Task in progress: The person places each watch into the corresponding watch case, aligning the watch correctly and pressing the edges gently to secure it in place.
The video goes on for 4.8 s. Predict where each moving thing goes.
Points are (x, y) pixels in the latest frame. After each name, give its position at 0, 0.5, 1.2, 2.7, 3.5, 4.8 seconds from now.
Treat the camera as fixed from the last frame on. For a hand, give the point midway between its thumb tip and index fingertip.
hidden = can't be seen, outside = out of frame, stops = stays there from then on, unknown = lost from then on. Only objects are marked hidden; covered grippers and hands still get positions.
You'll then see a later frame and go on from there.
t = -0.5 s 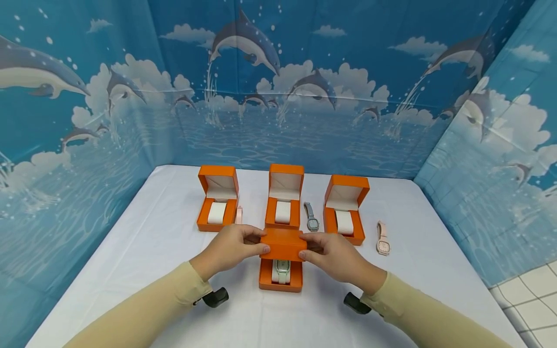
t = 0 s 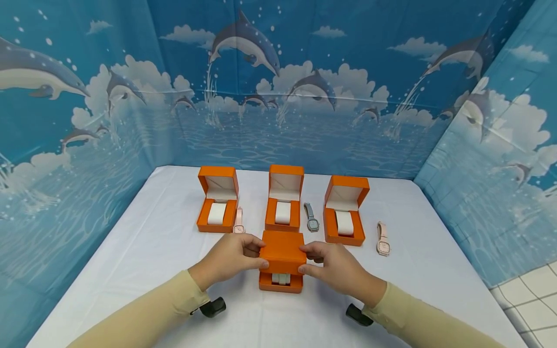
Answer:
left hand: (277, 255) (277, 265) (276, 266) (220, 201) (227, 208) (227, 212)
right hand: (306, 259) (307, 269) (306, 272) (257, 208) (241, 211) (250, 230)

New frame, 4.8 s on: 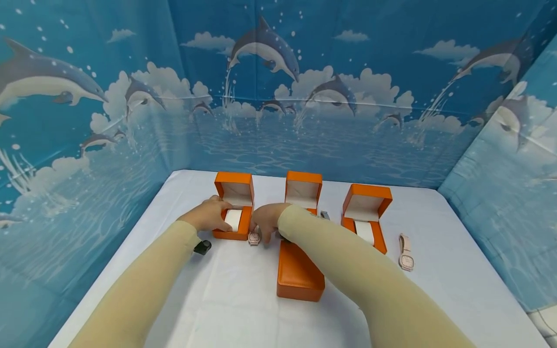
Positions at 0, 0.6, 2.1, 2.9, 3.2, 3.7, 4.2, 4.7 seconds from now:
pink watch: (254, 237) (252, 238) hidden (260, 223) (263, 217) (271, 208) (281, 204) (287, 203)
white watch cushion: (233, 219) (233, 219) (232, 221) (232, 219) (231, 217) (234, 211) (252, 203) (269, 203)
left hand: (242, 218) (242, 220) (242, 221) (242, 218) (241, 217) (244, 212) (261, 204) (278, 202)
right hand: (266, 239) (265, 242) (271, 235) (269, 224) (272, 219) (279, 212) (286, 207) (291, 206)

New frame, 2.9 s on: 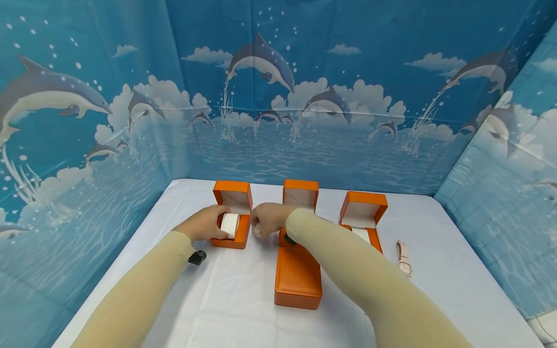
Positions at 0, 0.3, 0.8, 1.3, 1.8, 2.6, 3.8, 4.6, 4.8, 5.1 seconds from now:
pink watch: (258, 229) (260, 223) (268, 214) (277, 210) (283, 209) (291, 213) (288, 216) stops
white watch cushion: (230, 225) (229, 224) (232, 217) (249, 209) (266, 209) (277, 214) stops
left hand: (240, 225) (239, 224) (241, 218) (258, 210) (275, 208) (285, 212) stops
right hand: (266, 231) (269, 225) (276, 218) (283, 214) (288, 212) (298, 216) stops

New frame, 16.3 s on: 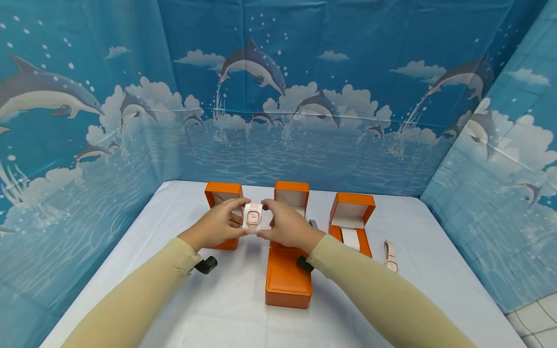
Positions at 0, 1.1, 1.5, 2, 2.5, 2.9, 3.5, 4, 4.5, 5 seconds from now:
pink watch: (253, 217) (233, 217) (227, 216) (222, 217) (220, 219) stops
white watch cushion: (252, 217) (233, 218) (227, 217) (222, 219) (220, 221) (219, 224) stops
left hand: (259, 216) (240, 216) (233, 215) (229, 217) (227, 219) (226, 221) (226, 224) stops
right hand: (267, 218) (247, 220) (243, 222) (238, 226) (237, 231) (236, 233) (236, 235) (235, 233) stops

